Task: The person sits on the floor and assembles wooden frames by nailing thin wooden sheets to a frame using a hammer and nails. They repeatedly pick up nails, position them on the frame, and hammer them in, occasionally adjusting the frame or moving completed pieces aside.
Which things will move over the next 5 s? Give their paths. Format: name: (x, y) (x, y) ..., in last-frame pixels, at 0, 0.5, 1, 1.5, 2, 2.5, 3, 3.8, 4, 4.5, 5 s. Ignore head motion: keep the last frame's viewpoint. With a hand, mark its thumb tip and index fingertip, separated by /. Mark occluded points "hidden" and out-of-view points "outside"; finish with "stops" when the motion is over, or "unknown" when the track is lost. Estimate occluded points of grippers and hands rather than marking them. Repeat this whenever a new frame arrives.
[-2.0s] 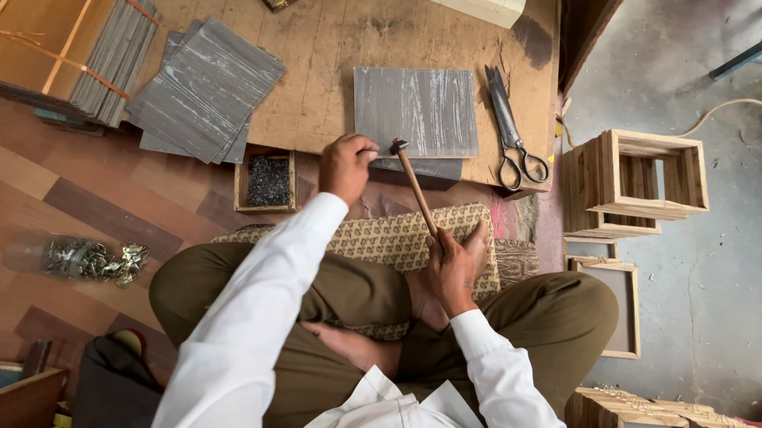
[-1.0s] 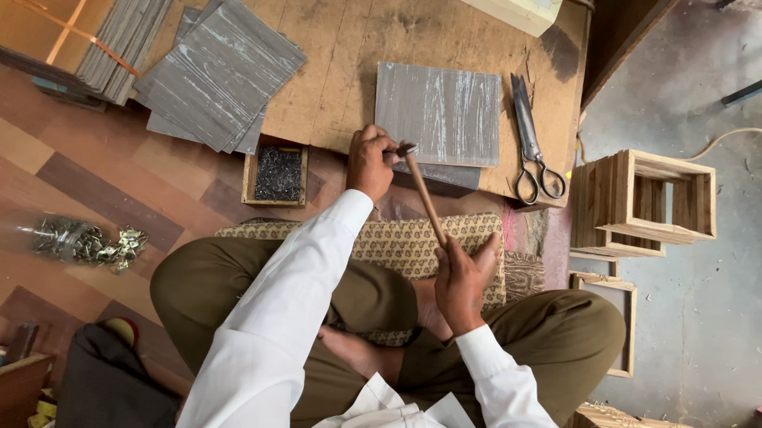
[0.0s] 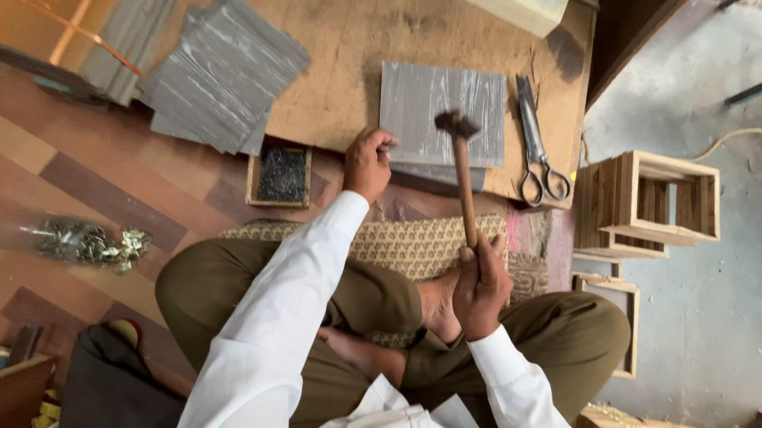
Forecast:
small hammer with wooden handle: (466, 194) (439, 207) (399, 267) (433, 322) stops
gray wood-grain sheet: (443, 114) (443, 114) (418, 108) (415, 107) (388, 128) (399, 126) (432, 129) (419, 124) (422, 120) (420, 117) (416, 117)
left hand: (383, 153)/(391, 143) (380, 148)/(390, 140) (367, 147)/(364, 134) (353, 128)/(351, 112) (352, 138)/(320, 99) (365, 178)/(352, 155) (405, 189)/(403, 186) (357, 144)/(356, 139) (355, 136)/(355, 133) (354, 139)/(353, 135) (285, 180)/(293, 170)
right hand: (464, 248)/(470, 231) (455, 247)/(461, 240) (409, 301)/(402, 308) (434, 150)/(464, 134) (392, 228)/(398, 211) (453, 162)/(455, 153) (414, 204)/(410, 197) (475, 162)/(481, 156) (471, 166)/(478, 160) (471, 162)/(479, 155) (467, 160)/(476, 155)

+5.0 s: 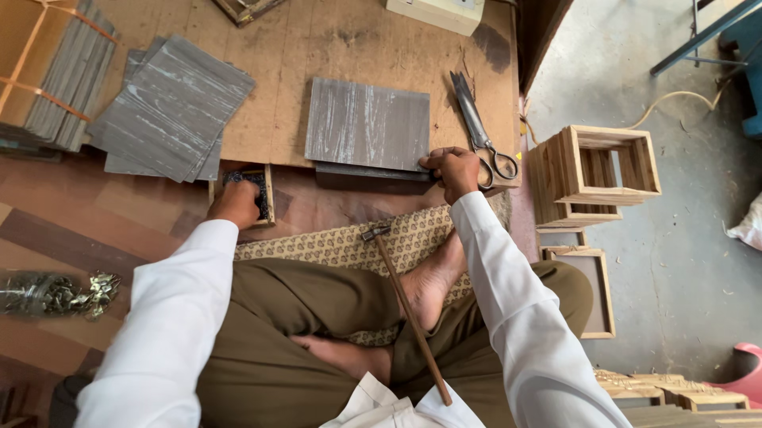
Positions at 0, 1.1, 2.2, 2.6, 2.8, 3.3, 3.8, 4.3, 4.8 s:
small hammer with wooden handle: (408, 309) (408, 309) (408, 309) (411, 301) (453, 233) (442, 212) (469, 194) (448, 205) (426, 204)
left hand: (253, 205)/(260, 194) (249, 192)/(249, 194) (397, 162)/(398, 162) (399, 166)/(400, 164) (400, 165)/(401, 164) (401, 164)/(403, 166) (388, 163)/(400, 151) (389, 165)/(400, 150) (390, 161)/(395, 147)
right hand: (424, 159)/(431, 153) (418, 159)/(426, 156) (421, 174)/(427, 170) (402, 327)/(400, 318) (437, 279)/(435, 275) (451, 262)/(457, 243) (466, 251)/(475, 234) (453, 253)/(460, 234) (442, 258)/(441, 244)

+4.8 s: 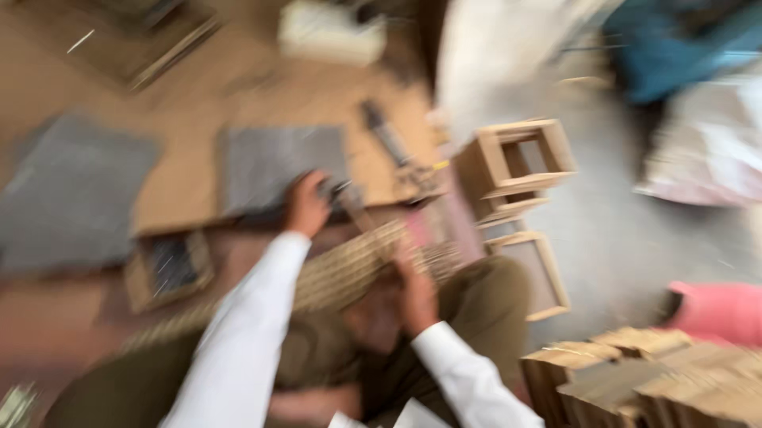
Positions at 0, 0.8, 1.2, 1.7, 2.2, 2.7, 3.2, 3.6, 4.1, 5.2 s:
small hammer with wooden handle: (367, 228) (343, 230) (341, 232) (340, 234) (341, 232) (348, 230) (351, 230) (351, 230) (321, 232) (319, 237)
left hand: (326, 192)/(328, 178) (267, 211)/(246, 196) (202, 243)/(189, 230) (193, 253)/(182, 244) (189, 241)/(190, 234) (241, 213)/(242, 208) (262, 204)/(264, 199) (270, 205)/(268, 202) (276, 204)/(275, 202) (271, 214)/(270, 190)
right hand: (399, 274)/(395, 260) (360, 268)/(359, 259) (357, 272)/(357, 259) (357, 275)/(358, 260) (371, 270)/(367, 256) (369, 267)/(372, 250) (374, 268)/(378, 253) (374, 268)/(379, 251) (354, 271)/(356, 253) (360, 268)/(363, 250)

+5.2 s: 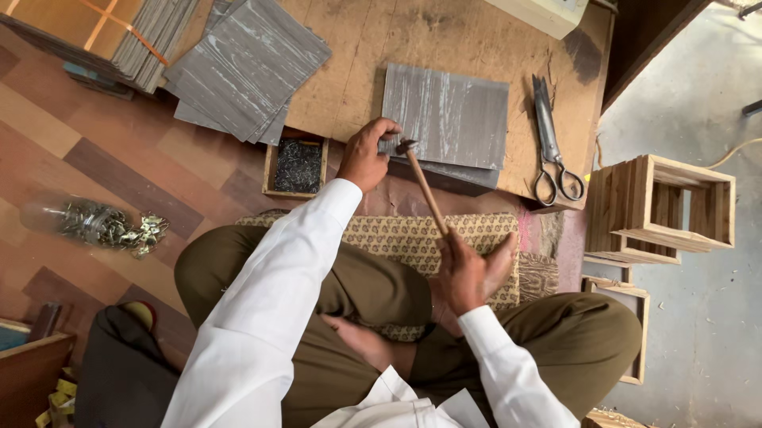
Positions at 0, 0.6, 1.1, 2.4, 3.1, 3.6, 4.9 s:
small hammer with wooden handle: (429, 196) (433, 193) (426, 292) (427, 292) (481, 199) (482, 219) (485, 247)
gray wood-grain sheet: (444, 115) (443, 115) (437, 116) (412, 105) (412, 105) (431, 95) (437, 99)
left hand: (384, 155)/(395, 132) (384, 153)/(395, 129) (382, 128)/(370, 117) (289, 173)/(296, 164) (336, 142)/(334, 140) (382, 108)/(379, 106) (415, 146)/(418, 145)
right hand: (449, 241)/(459, 226) (450, 240)/(459, 230) (432, 309)/(423, 307) (417, 290)/(426, 270) (469, 212)/(486, 196) (469, 228)/(483, 212) (481, 274)/(464, 274)

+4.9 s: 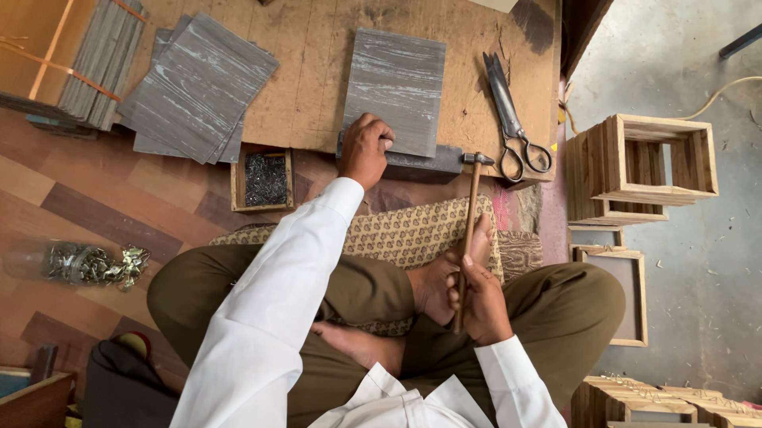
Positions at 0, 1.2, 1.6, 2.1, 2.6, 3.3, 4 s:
small hammer with wooden handle: (469, 232) (442, 183) (437, 191) (446, 178) (433, 189) (433, 191) (425, 295)
left hand: (385, 142)/(388, 140) (392, 141)/(393, 142) (392, 141)/(393, 140) (380, 138)/(379, 138) (379, 140)/(381, 140) (382, 134)/(383, 134) (375, 182)/(370, 165)
right hand: (468, 259)/(452, 261) (462, 240)/(468, 223) (461, 240)/(466, 226) (461, 236)/(468, 222) (460, 237)/(465, 220) (464, 243)/(466, 228) (497, 278)/(506, 255)

